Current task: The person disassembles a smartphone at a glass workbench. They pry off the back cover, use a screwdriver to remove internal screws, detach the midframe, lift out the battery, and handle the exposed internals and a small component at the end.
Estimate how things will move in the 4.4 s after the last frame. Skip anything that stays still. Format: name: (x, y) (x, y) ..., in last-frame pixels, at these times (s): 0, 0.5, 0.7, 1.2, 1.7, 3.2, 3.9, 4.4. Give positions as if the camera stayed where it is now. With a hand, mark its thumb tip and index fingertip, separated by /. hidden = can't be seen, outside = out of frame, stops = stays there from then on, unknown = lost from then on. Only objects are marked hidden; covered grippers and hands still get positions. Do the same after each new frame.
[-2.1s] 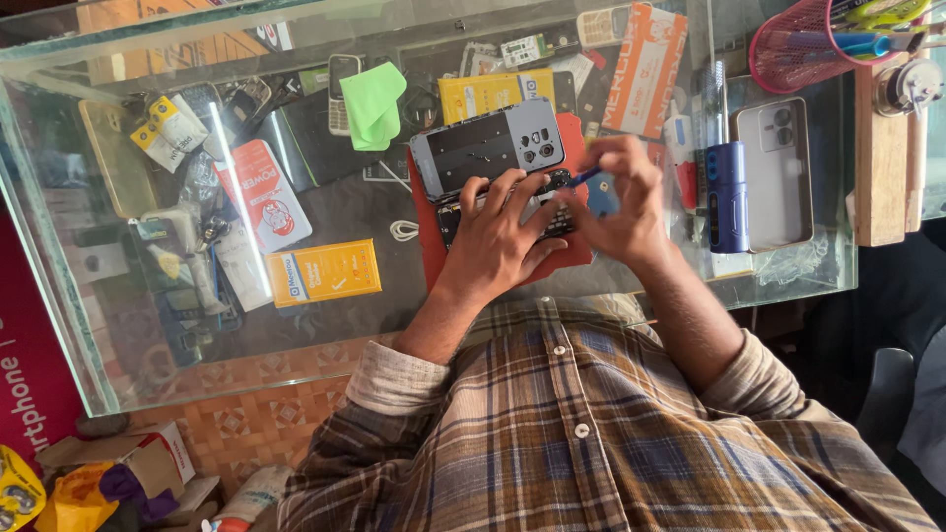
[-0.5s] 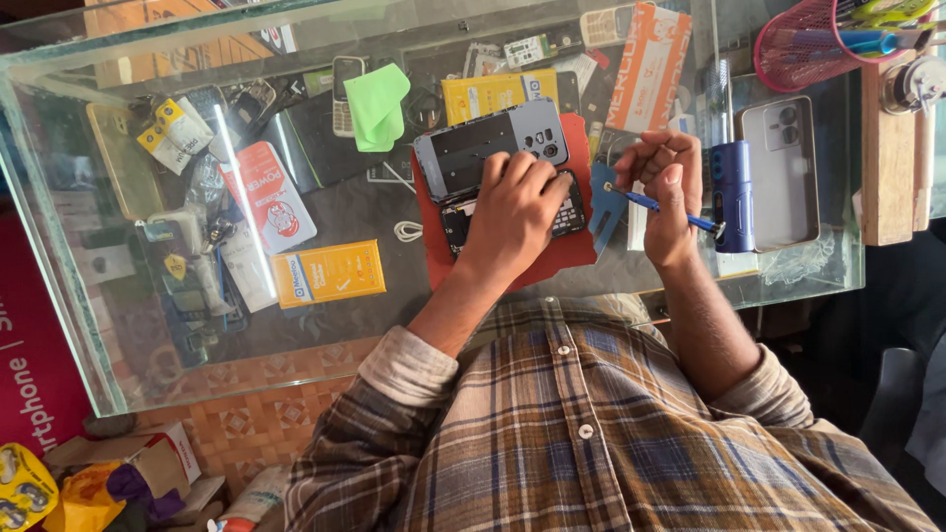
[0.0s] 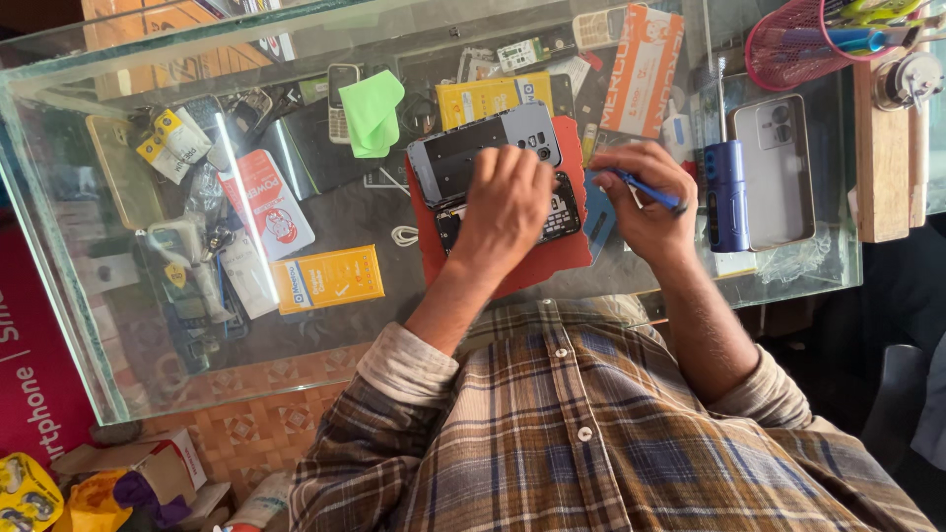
blue precision screwdriver: (645, 189) (585, 153) (582, 155) (577, 159) (563, 163) (557, 169) (561, 151) (537, 183)
left hand: (541, 180)/(540, 178) (484, 148)/(480, 147) (483, 149)/(479, 147) (479, 153)/(478, 146) (521, 230)/(499, 208) (533, 229)/(545, 194) stops
right hand: (601, 178)/(606, 146) (566, 170)/(614, 126) (563, 173)/(605, 132) (562, 177)/(599, 139) (542, 177)/(567, 143) (557, 178)/(574, 142) (566, 164)/(565, 147) (549, 192)/(561, 174)

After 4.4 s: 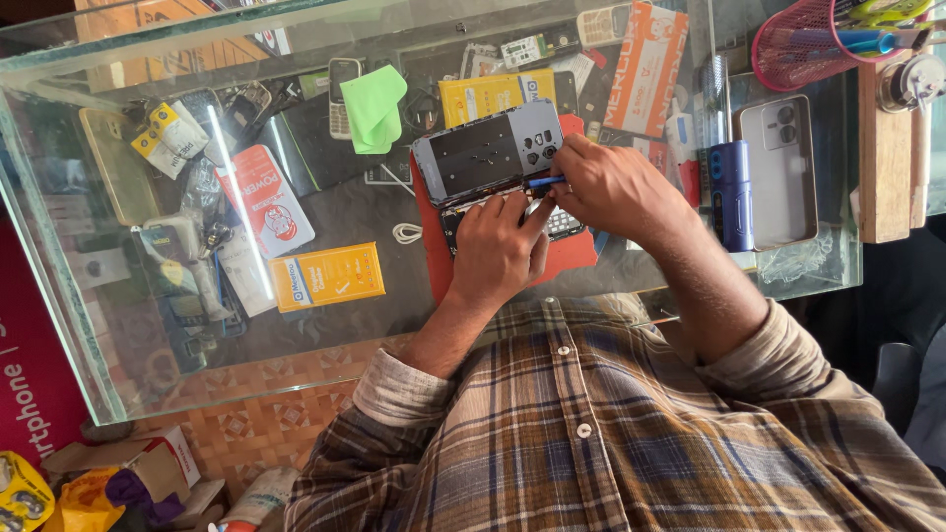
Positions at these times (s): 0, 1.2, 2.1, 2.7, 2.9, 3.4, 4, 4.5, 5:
blue precision screwdriver: (544, 182) (519, 149) (520, 128) (628, 144) (619, 157) (616, 156) (579, 171) (588, 158) (594, 152)
left hand: (537, 227)/(550, 196) (536, 229)/(549, 198) (538, 229)/(555, 192) (534, 228)/(546, 197) (532, 226)/(541, 200) (528, 220)/(534, 205) stops
right hand: (556, 191)/(568, 173) (524, 157)/(526, 135) (528, 136)/(507, 104) (609, 155)/(653, 121) (602, 166)/(651, 142) (597, 168)/(642, 143) (577, 179)/(593, 156) (577, 170)/(608, 135) (573, 175)/(610, 135)

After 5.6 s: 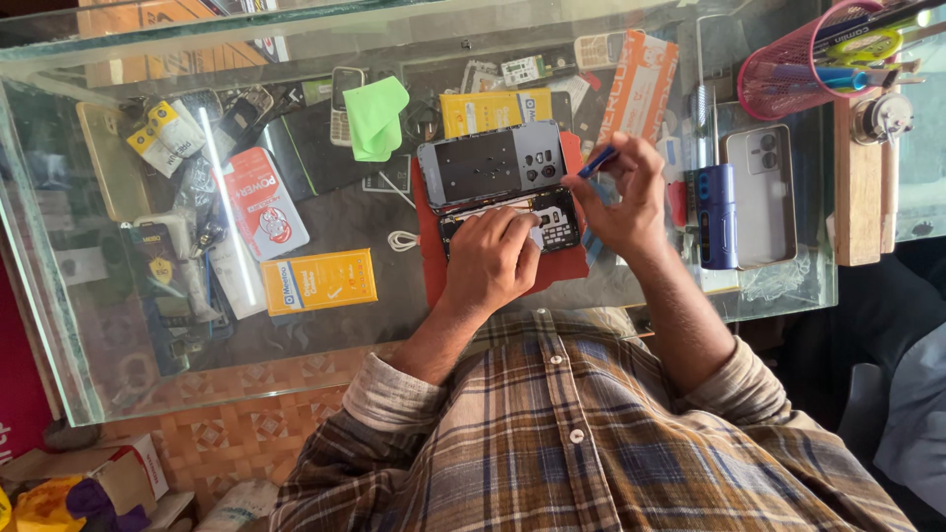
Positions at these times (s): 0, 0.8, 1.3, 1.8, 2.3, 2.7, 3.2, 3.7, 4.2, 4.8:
blue precision screwdriver: (597, 161) (561, 186) (560, 182) (561, 181) (569, 172) (500, 151) (596, 140) (573, 175) (567, 179) (561, 185)
right hand: (571, 186)/(615, 141) (565, 197)/(574, 186) (566, 191)/(584, 177) (568, 192)/(588, 179) (566, 181)/(582, 164) (511, 165)/(517, 148) (575, 156)/(573, 138) (551, 193)/(599, 166) (547, 194)/(586, 173) (546, 196)/(578, 176)

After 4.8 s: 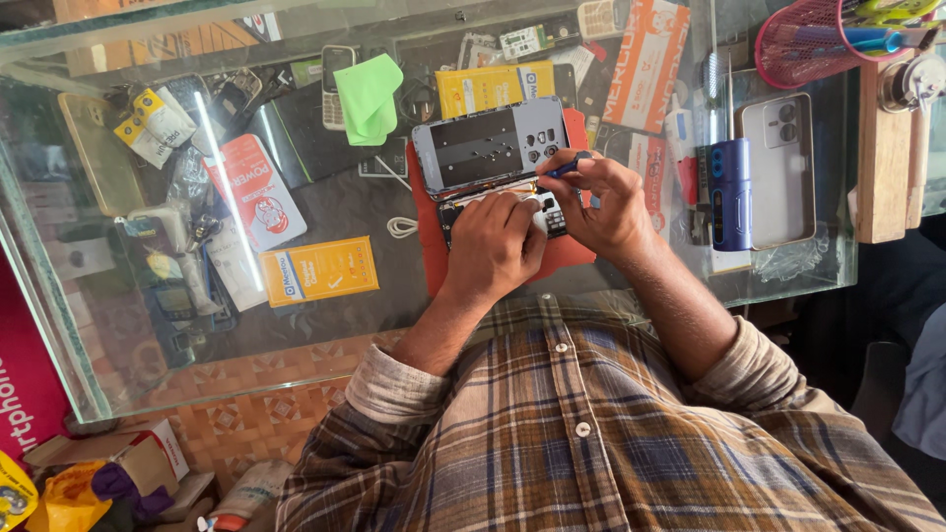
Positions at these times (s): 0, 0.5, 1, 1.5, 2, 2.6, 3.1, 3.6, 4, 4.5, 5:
blue precision screwdriver: (565, 168) (558, 166) (552, 163) (552, 178) (561, 176) (632, 140) (679, 147) (669, 155) (668, 166) stops
black and silver midframe cover plate: (551, 211) (551, 211) (551, 211) (551, 211) (551, 211) (558, 207) (451, 164) (461, 135) stops
left hand: (531, 223)/(535, 204) (531, 224)/(529, 209) (530, 224)/(533, 206) (533, 223)/(537, 207) (538, 223)/(540, 209) (537, 219)/(540, 209) (457, 151)/(455, 139) (490, 210)/(470, 179) (486, 229)/(461, 199) (449, 230)/(432, 213) (503, 263)/(448, 201)
right hand: (549, 180)/(582, 159) (539, 198)/(539, 191) (545, 174)/(561, 150) (545, 185)/(564, 154) (546, 181)/(572, 143) (601, 157)/(670, 107) (644, 164)/(728, 110) (663, 173)/(668, 152) (568, 199)/(574, 191) (545, 186)/(547, 181) (585, 162)/(589, 148)

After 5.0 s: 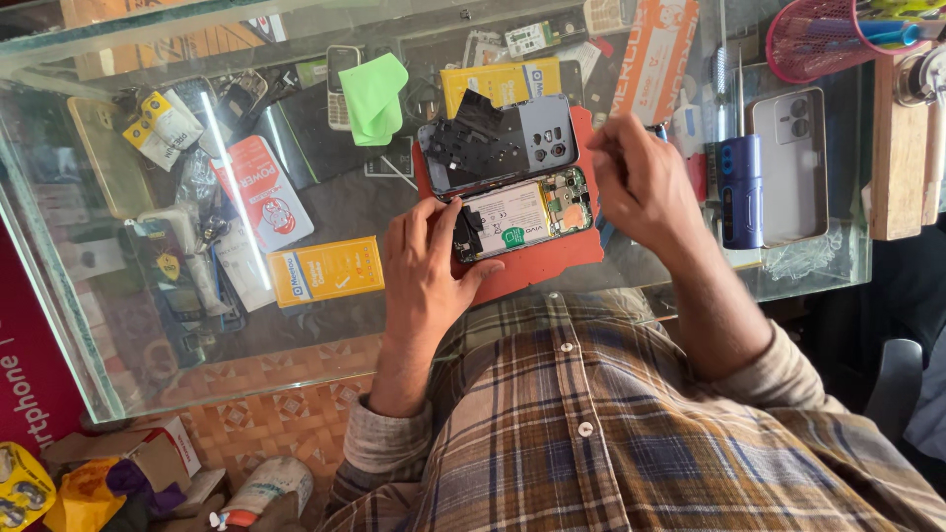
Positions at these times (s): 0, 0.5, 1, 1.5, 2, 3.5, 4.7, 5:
grey-blue phone back cover: (500, 145) (500, 145) (500, 145) (502, 142) (494, 148) (306, 233) stops
opened smartphone body: (520, 214) (528, 215) (540, 228) (548, 231) (548, 230) (533, 200) (514, 167) (528, 174)
white phone battery with green pull tab: (511, 217) (517, 221) (526, 232) (537, 234) (537, 235) (532, 218) (519, 184) (532, 193)
left hand: (509, 264)/(454, 202) (519, 275)/(462, 218) (538, 277)/(484, 227) (500, 202)/(476, 78) (482, 197)/(454, 107) (520, 230)/(513, 185) (529, 244)/(505, 157) (536, 250)/(520, 161)
right hand: (592, 161)/(595, 147) (575, 223)/(601, 202) (591, 226)/(613, 220) (617, 227)/(610, 220) (613, 225)/(607, 218) (563, 134)/(552, 118) (570, 200)/(567, 188) (562, 152)/(559, 137)

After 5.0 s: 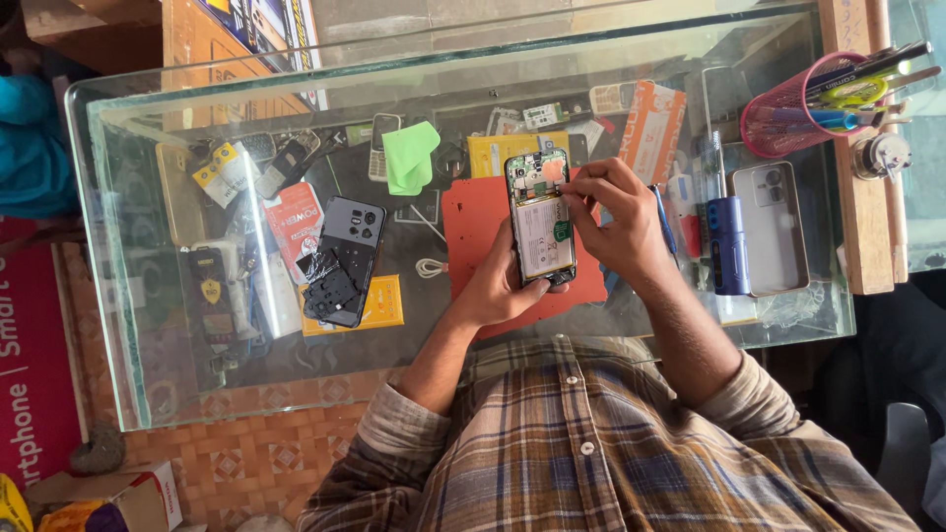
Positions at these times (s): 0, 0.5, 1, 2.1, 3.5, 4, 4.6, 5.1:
opened smartphone body: (541, 216) (544, 221) (533, 216) (529, 210) (530, 225) (532, 222) (531, 218) (514, 250)
white phone battery with green pull tab: (544, 233) (545, 239) (536, 232) (533, 227) (539, 225) (533, 227) (569, 247) (676, 204)
left hand: (546, 282)/(534, 206) (545, 285)/(535, 211) (544, 279)/(528, 211) (542, 275)/(519, 207) (512, 233)/(519, 217) (501, 222)/(514, 214) (492, 219)/(507, 215) (460, 246)/(472, 222)
right hand: (570, 199)/(568, 186) (573, 208)/(580, 194) (560, 233)/(563, 213) (567, 218)/(571, 213) (562, 203)/(563, 223) (537, 212)/(546, 246) (593, 248)/(596, 252) (680, 194)/(694, 181)

